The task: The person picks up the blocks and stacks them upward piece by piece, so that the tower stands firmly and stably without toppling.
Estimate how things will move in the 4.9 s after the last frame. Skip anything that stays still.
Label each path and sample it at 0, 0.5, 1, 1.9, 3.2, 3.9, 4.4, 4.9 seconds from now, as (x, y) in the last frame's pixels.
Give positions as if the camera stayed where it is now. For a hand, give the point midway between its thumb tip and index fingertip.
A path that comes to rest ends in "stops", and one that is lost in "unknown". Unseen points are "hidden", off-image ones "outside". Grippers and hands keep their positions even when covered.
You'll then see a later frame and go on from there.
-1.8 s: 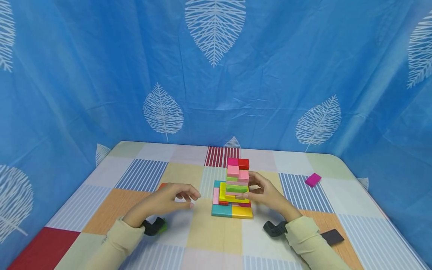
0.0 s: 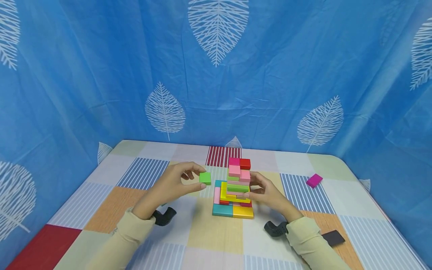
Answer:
small green cube block: (205, 178) (234, 165) (248, 170) stops
dark brown rectangular block: (333, 238) (333, 238) (333, 238) (333, 238) hidden (331, 240) (324, 233) (287, 184)
left hand: (206, 181) (235, 168) (248, 172) (231, 165) (234, 170) (233, 171) unknown
right hand: (245, 185) (245, 185) (244, 183) (249, 178) (279, 181) (332, 228) (332, 235) (295, 188)

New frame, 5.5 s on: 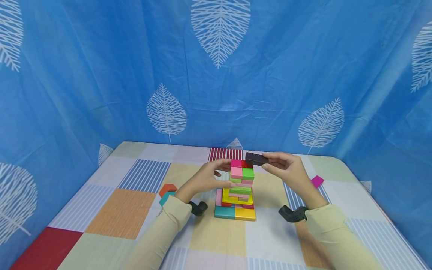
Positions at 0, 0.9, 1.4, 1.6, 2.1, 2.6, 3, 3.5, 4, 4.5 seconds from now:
dark brown rectangular block: (257, 159) (242, 160) stops
magenta rectangular block: (317, 181) (317, 181) (317, 181) (317, 181) (317, 181) (317, 181) (310, 186) (302, 189) (293, 178) (286, 164)
right hand: (266, 161) (251, 161) (256, 159) (264, 159) (295, 161) (328, 172) (323, 179) (312, 192) (301, 180) (294, 168)

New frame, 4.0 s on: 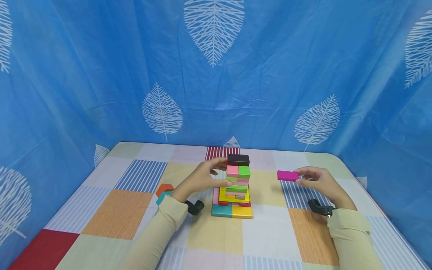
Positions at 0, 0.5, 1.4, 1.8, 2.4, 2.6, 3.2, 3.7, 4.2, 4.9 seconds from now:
magenta rectangular block: (288, 175) (280, 162) (245, 169) (240, 169) stops
orange triangular block: (164, 189) (164, 189) (164, 189) (164, 189) (164, 189) (164, 189) (164, 189) (164, 188) (171, 184) (195, 157)
left hand: (231, 171) (231, 172) (231, 166) (232, 166) (232, 165) (232, 165) (206, 168) (169, 184) (173, 185) (194, 158)
right hand: (297, 178) (289, 165) (257, 171) (252, 172) (249, 165) (249, 166) (247, 171) stops

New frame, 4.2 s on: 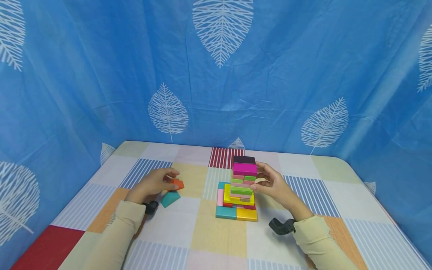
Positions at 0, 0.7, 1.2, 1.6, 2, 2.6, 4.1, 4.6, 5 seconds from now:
orange triangular block: (176, 184) (201, 159) (232, 150) (245, 154) stops
teal triangular block: (170, 199) (170, 199) (170, 199) (170, 199) (170, 199) hidden (172, 197) (178, 190) (199, 167)
left hand: (178, 185) (199, 159) (231, 150) (246, 153) (248, 155) (246, 153) (170, 202) (179, 193) (198, 168)

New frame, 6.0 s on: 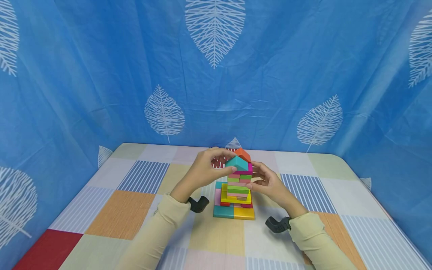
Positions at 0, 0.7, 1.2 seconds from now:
right hand: (248, 174) (248, 174) (252, 165)

